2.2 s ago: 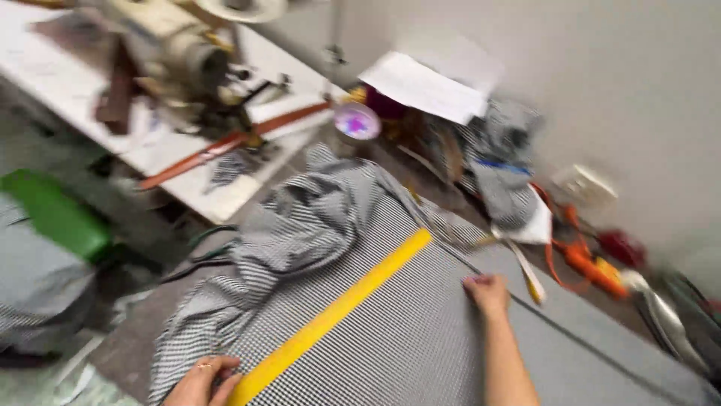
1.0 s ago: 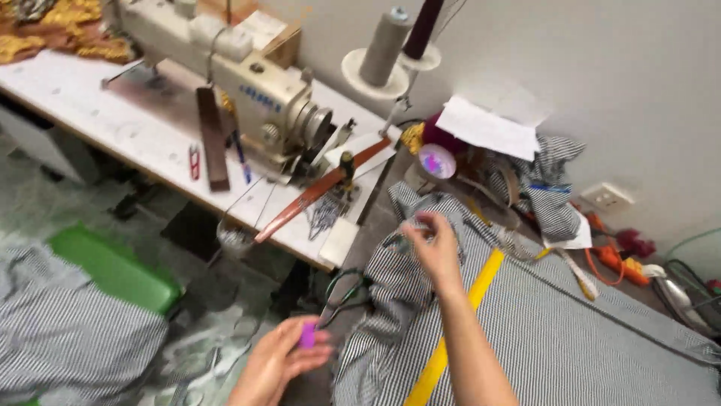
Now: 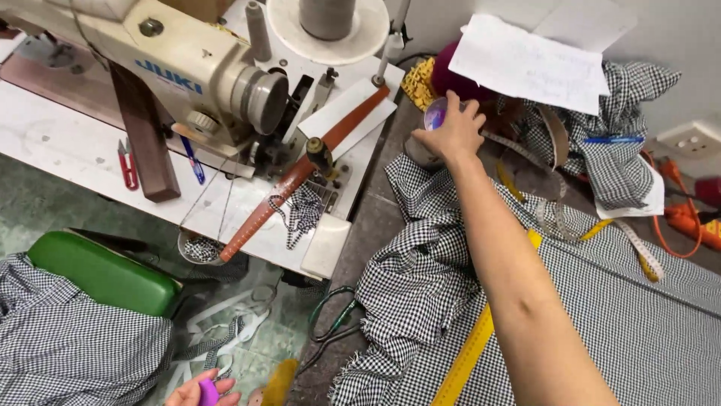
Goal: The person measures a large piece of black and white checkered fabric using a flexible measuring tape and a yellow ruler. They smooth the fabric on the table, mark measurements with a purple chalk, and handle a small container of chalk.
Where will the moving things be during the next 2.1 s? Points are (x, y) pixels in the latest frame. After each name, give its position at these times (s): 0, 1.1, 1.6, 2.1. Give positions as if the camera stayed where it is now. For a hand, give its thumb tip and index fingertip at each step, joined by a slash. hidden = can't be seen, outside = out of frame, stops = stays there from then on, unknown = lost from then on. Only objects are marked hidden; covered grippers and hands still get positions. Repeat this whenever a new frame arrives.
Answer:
purple tailor's chalk: (208, 392) (211, 393) outside outside
round tin with perforated chalk tray: (436, 127) (498, 207) (488, 377) (478, 405)
left hand: (196, 384)/(216, 372) (201, 381)/(222, 378) (214, 386)/outside outside
right hand: (413, 132)/(449, 94) (477, 227)/(532, 160) (467, 398)/(520, 345) outside/(514, 370)

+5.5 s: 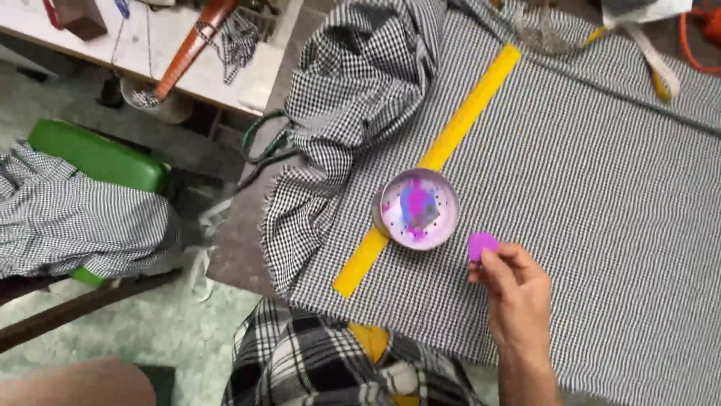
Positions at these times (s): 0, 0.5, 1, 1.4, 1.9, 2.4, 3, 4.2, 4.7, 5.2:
purple tailor's chalk: (482, 246) (469, 219) (447, 222) (405, 203) (390, 216) (400, 219) (409, 226) (412, 211) stops
small razor blade: (427, 217) (427, 217) (427, 217) (427, 217) (426, 221) (428, 227) (444, 208) (429, 204) stops
right hand: (485, 252)/(484, 247) (470, 226)/(472, 220) (450, 228)/(448, 222) (443, 218)/(450, 209) (422, 235)/(439, 223) (431, 228)/(446, 228) (456, 211)/(456, 194) (430, 211)/(434, 203) stops

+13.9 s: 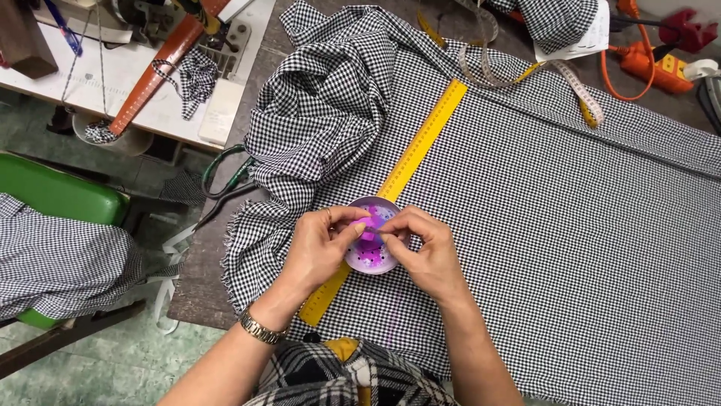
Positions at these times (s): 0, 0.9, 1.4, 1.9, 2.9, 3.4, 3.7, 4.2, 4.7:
small razor blade: (375, 231) (376, 228) (385, 232) (396, 227) (365, 249) stops
left hand: (367, 225)/(372, 213) (368, 225)/(373, 212) (361, 224)/(371, 210) (363, 239)/(375, 228) (365, 233)/(367, 223) (363, 235)/(367, 225) stops
right hand: (382, 234)/(380, 229) (382, 234)/(381, 229) (391, 237)/(389, 228) (400, 230)/(396, 214) (375, 254)/(367, 259) stops

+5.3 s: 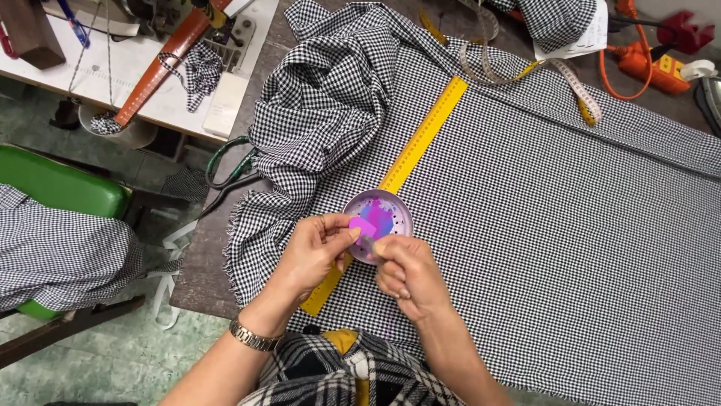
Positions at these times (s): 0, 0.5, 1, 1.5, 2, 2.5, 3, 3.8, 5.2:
purple tailor's chalk: (362, 229) (363, 230) (364, 232) (362, 230) (364, 231) (362, 230) (362, 234) (362, 229) (389, 238)
small razor blade: (370, 244) (368, 246) (368, 248) (362, 247) (365, 248) (361, 248) (379, 231) (364, 247) hidden
left hand: (361, 232)/(364, 226) (362, 234)/(365, 227) (363, 236)/(366, 229) (361, 233)/(364, 226) (362, 235)/(366, 228) (362, 231)/(364, 227) (362, 234)/(365, 229) (363, 232)/(365, 226) (383, 228)/(386, 210)
right hand: (379, 249)/(376, 256) (375, 253)/(371, 257) (379, 251)/(375, 256) (371, 254)/(368, 259) (376, 252)/(372, 257) (371, 254)/(368, 259) (386, 238)/(382, 243) (375, 249)/(371, 254) (399, 237)/(391, 227)

